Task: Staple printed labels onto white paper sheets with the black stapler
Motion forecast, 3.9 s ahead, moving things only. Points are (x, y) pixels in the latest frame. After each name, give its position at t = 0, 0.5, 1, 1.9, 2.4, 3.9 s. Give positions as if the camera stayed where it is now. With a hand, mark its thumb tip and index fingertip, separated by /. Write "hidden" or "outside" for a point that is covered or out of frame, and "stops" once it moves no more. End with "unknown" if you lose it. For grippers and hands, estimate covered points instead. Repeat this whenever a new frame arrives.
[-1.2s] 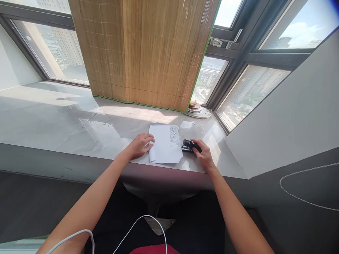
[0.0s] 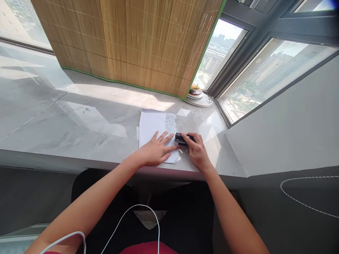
black stapler: (182, 139) (182, 139) (182, 138) (158, 124) (191, 134) (118, 127)
white paper sheets with printed label: (158, 135) (158, 135) (158, 135) (155, 136) (188, 145) (160, 143)
left hand: (171, 154)/(181, 147) (171, 154)/(181, 147) (170, 154)/(180, 147) (81, 126)/(86, 120) (63, 123)/(60, 118) (61, 126)/(60, 121)
right hand: (190, 143)/(181, 132) (191, 143)/(180, 133) (189, 142)/(181, 132) (160, 129)/(161, 126) (193, 138)/(197, 132) (115, 107)/(118, 101)

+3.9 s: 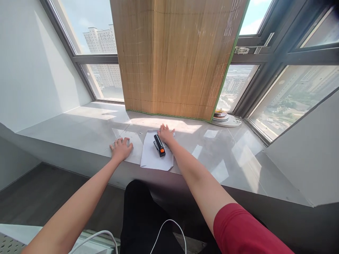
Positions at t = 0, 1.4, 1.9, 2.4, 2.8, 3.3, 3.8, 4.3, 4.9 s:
black stapler: (159, 145) (159, 145) (192, 151) (190, 152) (190, 152) (173, 147) (180, 147) (185, 152) (194, 155)
small strip of staples: hidden hidden hidden hidden hidden hidden (163, 146) (175, 151) (204, 134)
left hand: (130, 144)/(128, 141) (187, 160)/(187, 150) (184, 158)/(183, 150) (185, 158)/(182, 149) (172, 143)/(174, 141) (156, 141)/(164, 139) (163, 144)/(165, 140) (179, 150)/(177, 148) (177, 147)/(177, 151)
right hand: (159, 131)/(160, 127) (208, 142)/(204, 142) (200, 152)/(197, 147) (206, 148)/(200, 149) (201, 149)/(198, 148) (180, 151)/(173, 150) (186, 150)/(182, 148) (182, 153)/(180, 149) (203, 135)/(203, 136)

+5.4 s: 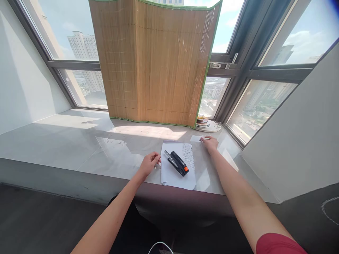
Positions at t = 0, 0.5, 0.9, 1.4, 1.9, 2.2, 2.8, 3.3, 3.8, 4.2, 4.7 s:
black stapler: (178, 163) (178, 163) (178, 163) (178, 163) (177, 160) (178, 157) (180, 157) (182, 159) (177, 156) (209, 161) (156, 154)
white paper sheets with printed label: (178, 166) (178, 166) (178, 166) (178, 166) (178, 166) (178, 166) (178, 166) (178, 166) (177, 162) (209, 167) (154, 158)
left hand: (159, 156)/(160, 159) (150, 136)/(150, 133) (149, 142)/(153, 142) (164, 151)/(167, 150) (166, 154)/(168, 152) (169, 157)/(170, 156) (171, 158)/(171, 157) (172, 162)/(172, 155) (167, 152)/(164, 150) (161, 149)/(163, 154) (161, 150)/(163, 155)
right hand: (202, 139)/(203, 140) (201, 147)/(201, 150) (202, 147)/(201, 151) (188, 153)/(189, 156) (180, 165)/(176, 156) (182, 160)/(178, 154) (185, 158)/(181, 152) (187, 159)/(183, 154) (181, 159)/(179, 152) (211, 163)/(209, 156) (203, 144)/(202, 139)

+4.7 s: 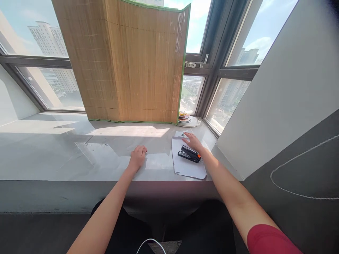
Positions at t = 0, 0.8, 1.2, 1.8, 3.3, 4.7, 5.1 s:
black stapler: (190, 154) (190, 154) (190, 154) (190, 154) (164, 154) (164, 151) (167, 155)
small strip of staples: hidden hidden hidden hidden hidden (135, 162) (142, 163)
left hand: (144, 149)/(147, 153) (106, 157)/(107, 158) (106, 156)/(107, 159) (107, 156)/(108, 158) (154, 162)/(151, 148) (130, 153)/(140, 146) (133, 151)/(149, 148)
right hand: (184, 139)/(183, 135) (138, 140)/(139, 134) (135, 142)/(138, 133) (159, 144)/(161, 135) (172, 148)/(171, 152) (165, 153)/(165, 150) (147, 161)/(146, 161)

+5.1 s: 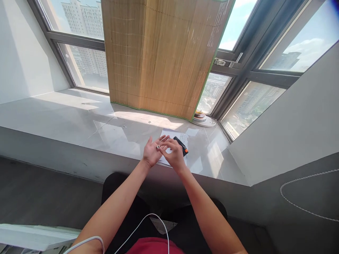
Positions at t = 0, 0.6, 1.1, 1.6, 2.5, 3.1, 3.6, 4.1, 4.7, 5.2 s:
small strip of staples: (150, 122) (150, 122) (150, 122) hidden hidden (165, 138) (166, 143) (166, 144) (167, 143) hidden
small strip of staples: (158, 147) (196, 131) stops
left hand: (152, 136)/(166, 136) (150, 146)/(152, 142) (149, 145)/(150, 141) (148, 126)/(150, 120) (161, 137)/(165, 136) (164, 140)/(167, 140) (166, 143)/(167, 143) stops
right hand: (163, 147)/(162, 147) (196, 132)/(194, 133) (196, 139)/(195, 141) (194, 145)/(194, 148) (193, 145)/(193, 148) (176, 148)/(176, 139) (176, 148)/(175, 140) (176, 148)/(174, 141) (177, 147)/(175, 141) (182, 143)/(180, 139)

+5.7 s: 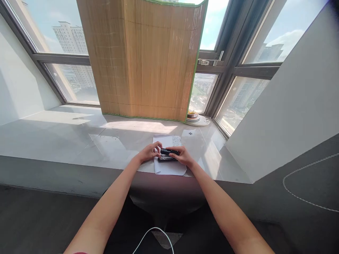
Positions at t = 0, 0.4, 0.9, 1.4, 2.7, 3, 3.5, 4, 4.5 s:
black stapler: (168, 155) (171, 153) (191, 154) (187, 153) (181, 153) (181, 154) (183, 152) (187, 149) (179, 140)
left hand: (159, 155)/(161, 149) (161, 156)/(161, 151) (163, 159)/(166, 154) (163, 159)/(168, 157) (168, 165)/(176, 161) (169, 165)/(176, 160) (168, 164)/(176, 160) (168, 164)/(175, 156) (164, 154)/(167, 150)
right hand: (169, 154)/(166, 149) (172, 152)/(169, 147) (194, 153)/(191, 149) (187, 153)/(183, 148) (183, 154)/(175, 148) (184, 155)/(174, 150) (186, 151)/(179, 147) (187, 150)/(184, 143) (178, 143)/(179, 136)

